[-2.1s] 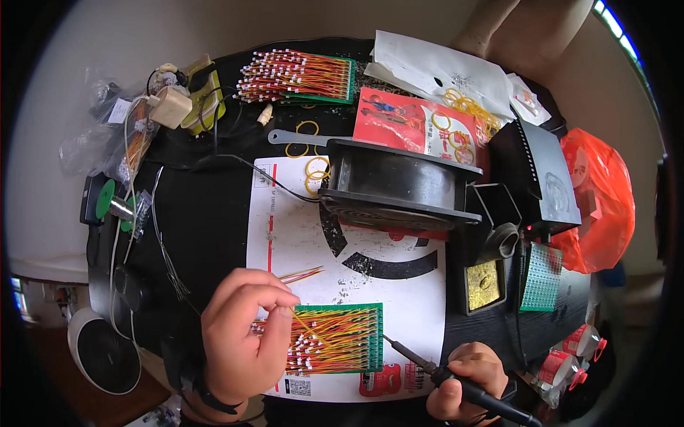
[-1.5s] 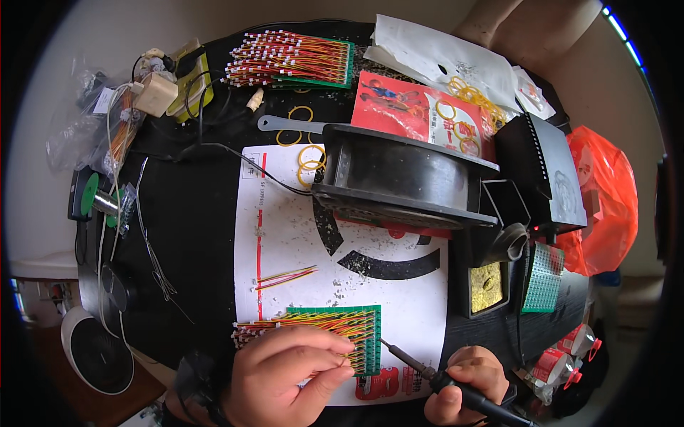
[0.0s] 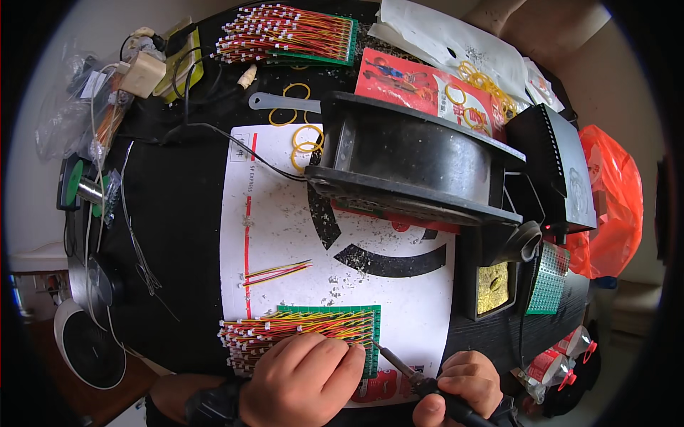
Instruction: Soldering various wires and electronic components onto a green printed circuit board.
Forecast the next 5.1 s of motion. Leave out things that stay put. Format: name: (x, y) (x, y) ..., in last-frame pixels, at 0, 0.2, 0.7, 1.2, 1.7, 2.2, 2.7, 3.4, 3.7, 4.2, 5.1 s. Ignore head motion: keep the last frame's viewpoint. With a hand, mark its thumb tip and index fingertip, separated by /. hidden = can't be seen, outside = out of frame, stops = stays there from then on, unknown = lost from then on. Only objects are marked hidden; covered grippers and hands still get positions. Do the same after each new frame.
left hand: (347, 361)/(358, 348) (345, 363)/(358, 348) (345, 362)/(359, 347) (345, 362)/(360, 348) (349, 366)/(357, 356) (351, 363)/(355, 356) (351, 366)/(355, 355) (346, 366)/(357, 354) (348, 366)/(356, 354) (345, 370)/(359, 353) (235, 287)/(238, 271)
right hand: (421, 396)/(445, 385) (412, 391)/(444, 383) (420, 395)/(444, 383) (427, 403)/(451, 388) (419, 398)/(444, 386) (418, 398)/(442, 386) (423, 409)/(447, 394) (420, 399)/(442, 389) (418, 399)/(440, 388) (420, 399)/(445, 388) (438, 404)/(459, 387)

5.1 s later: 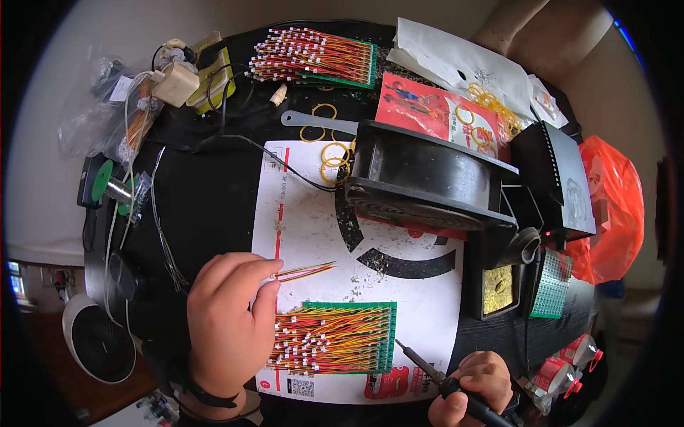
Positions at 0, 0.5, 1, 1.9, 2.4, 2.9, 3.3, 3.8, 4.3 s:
red and yellow connector wire: (301, 269) (288, 283) (340, 347) hidden hidden hidden hidden hidden hidden
left hand: (265, 285)/(270, 269) (254, 283)/(267, 276) (349, 358)/(349, 343) (369, 363)/(379, 354) (366, 362)/(380, 347) (366, 361)/(377, 347) (367, 361)/(379, 347) (365, 362)/(378, 350) (370, 361)/(375, 355)
right hand: (449, 396)/(469, 380) (449, 395)/(469, 378) (450, 396)/(472, 382) (444, 389)/(464, 380) (436, 390)/(457, 380) (434, 389)/(456, 380) (433, 389)/(457, 379) (420, 398)/(444, 388) (435, 391)/(456, 381)

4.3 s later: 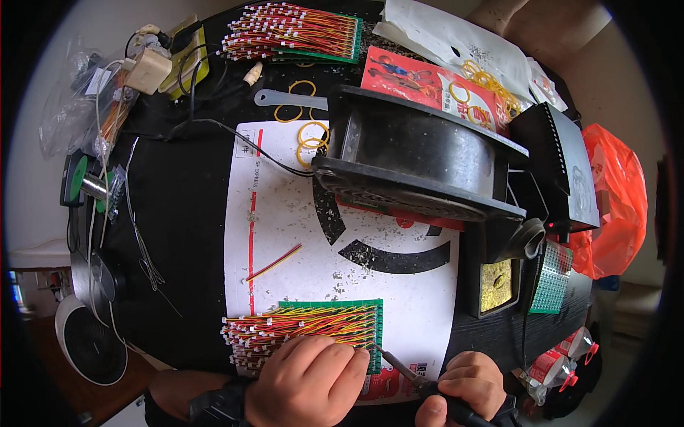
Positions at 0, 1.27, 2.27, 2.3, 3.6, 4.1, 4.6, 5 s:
black soldering iron: (437, 394) (437, 394) (440, 398) (440, 397) (451, 398) (447, 396) (443, 396) (437, 398)
red and yellow connector wire: (275, 263) (275, 263) (275, 263) (275, 263) (288, 351) (348, 377) hidden hidden
left hand: (355, 363)/(359, 356) (351, 367)/(363, 353) (357, 363)/(362, 353) (355, 363)/(362, 353) (279, 322)/(291, 317) (344, 371)/(354, 361) (353, 372)/(360, 364) (349, 368)/(361, 356)
right hand: (425, 396)/(448, 386) (425, 395)/(447, 385) (429, 402)/(453, 388) (428, 402)/(452, 388) (443, 398)/(464, 385) (423, 394)/(448, 386) (433, 400)/(455, 388) (422, 396)/(444, 388)

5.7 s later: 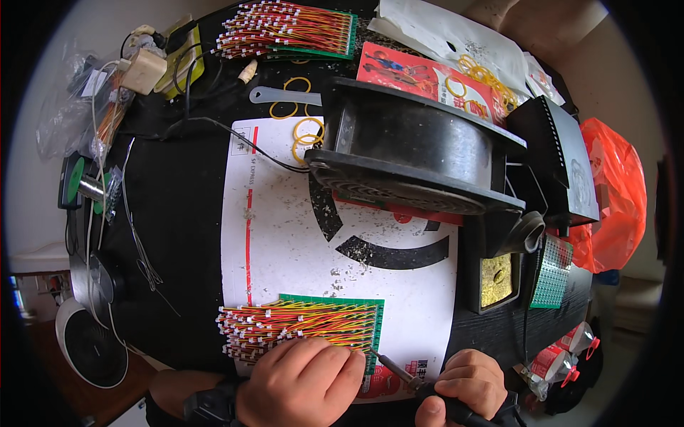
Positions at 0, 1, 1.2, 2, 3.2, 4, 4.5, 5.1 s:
left hand: (349, 369)/(360, 355) (353, 368)/(364, 353) (351, 371)/(361, 359) (353, 370)/(358, 360) (352, 367)/(357, 358) (350, 367)/(358, 357) (339, 368)/(354, 360) (159, 295)/(161, 292)

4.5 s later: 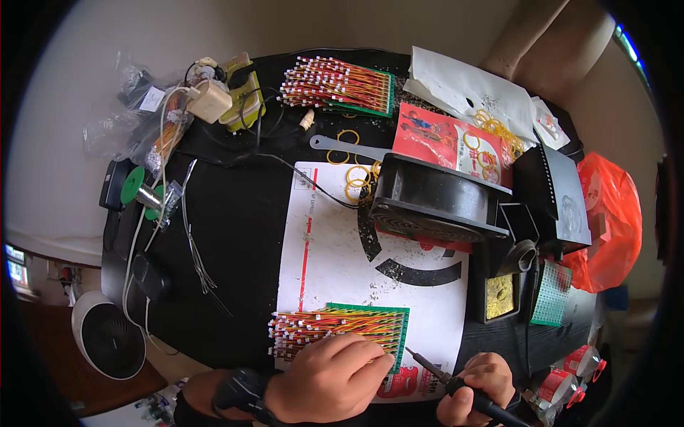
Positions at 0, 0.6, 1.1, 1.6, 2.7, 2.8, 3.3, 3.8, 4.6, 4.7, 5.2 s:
black soldering iron: (462, 391) (463, 391) (468, 381) (455, 376) (454, 376) (454, 376) (465, 381) (461, 386) (461, 380) stops
bundle of silver solder wire: (190, 237) (190, 240) (269, 284) (270, 274) (270, 276) (270, 276) (275, 275) (264, 281) stops
left hand: (370, 365)/(384, 357) (213, 297)/(218, 293) (358, 357)/(375, 346) (355, 362)/(373, 350) (358, 362)/(373, 349) (358, 360)/(373, 349) (358, 362)/(370, 356) (322, 385)/(336, 373) (367, 353)/(377, 342) (369, 350)/(377, 340) (372, 356)/(380, 345)
right hand: (459, 389)/(471, 380) (455, 388)/(470, 377) (460, 381)/(476, 367) (448, 377)/(466, 367) (447, 377)/(465, 367) (447, 377)/(465, 368) (458, 381)/(474, 368) (442, 387)/(463, 376) (455, 383)/(472, 371) stops

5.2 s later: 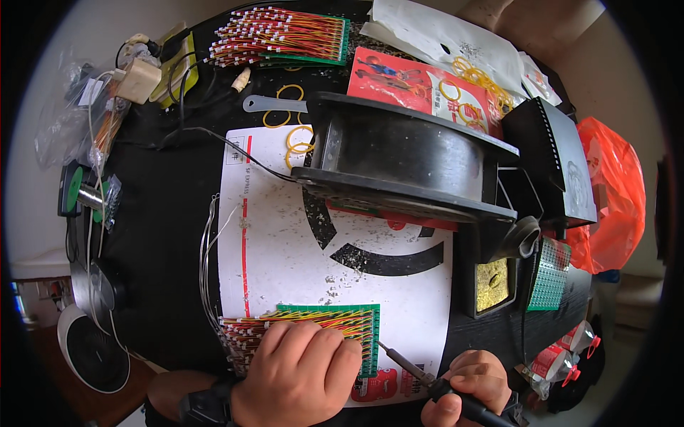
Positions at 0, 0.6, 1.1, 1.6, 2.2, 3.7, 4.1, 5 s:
black soldering iron: (447, 393) (445, 393) (447, 393) (446, 394) (447, 394) (441, 392) (446, 391) (547, 318)
green circuit board with wires: (329, 327) (329, 326) (328, 329) (328, 329) (332, 329) (332, 330) (330, 328) (341, 319)
left hand: (340, 359)/(347, 347) (347, 358)/(358, 341) (340, 359)/(347, 348) (344, 362)/(349, 352) (351, 365)/(357, 355) (349, 357)/(351, 354) (349, 354)/(350, 351) (348, 347)/(350, 342)
right hand: (440, 395)/(460, 380) (441, 397)/(459, 380) (441, 396)/(460, 380) (440, 397)/(459, 380) (442, 396)/(458, 382) (435, 391)/(452, 377) (437, 390)/(458, 376) (523, 299)/(557, 279)

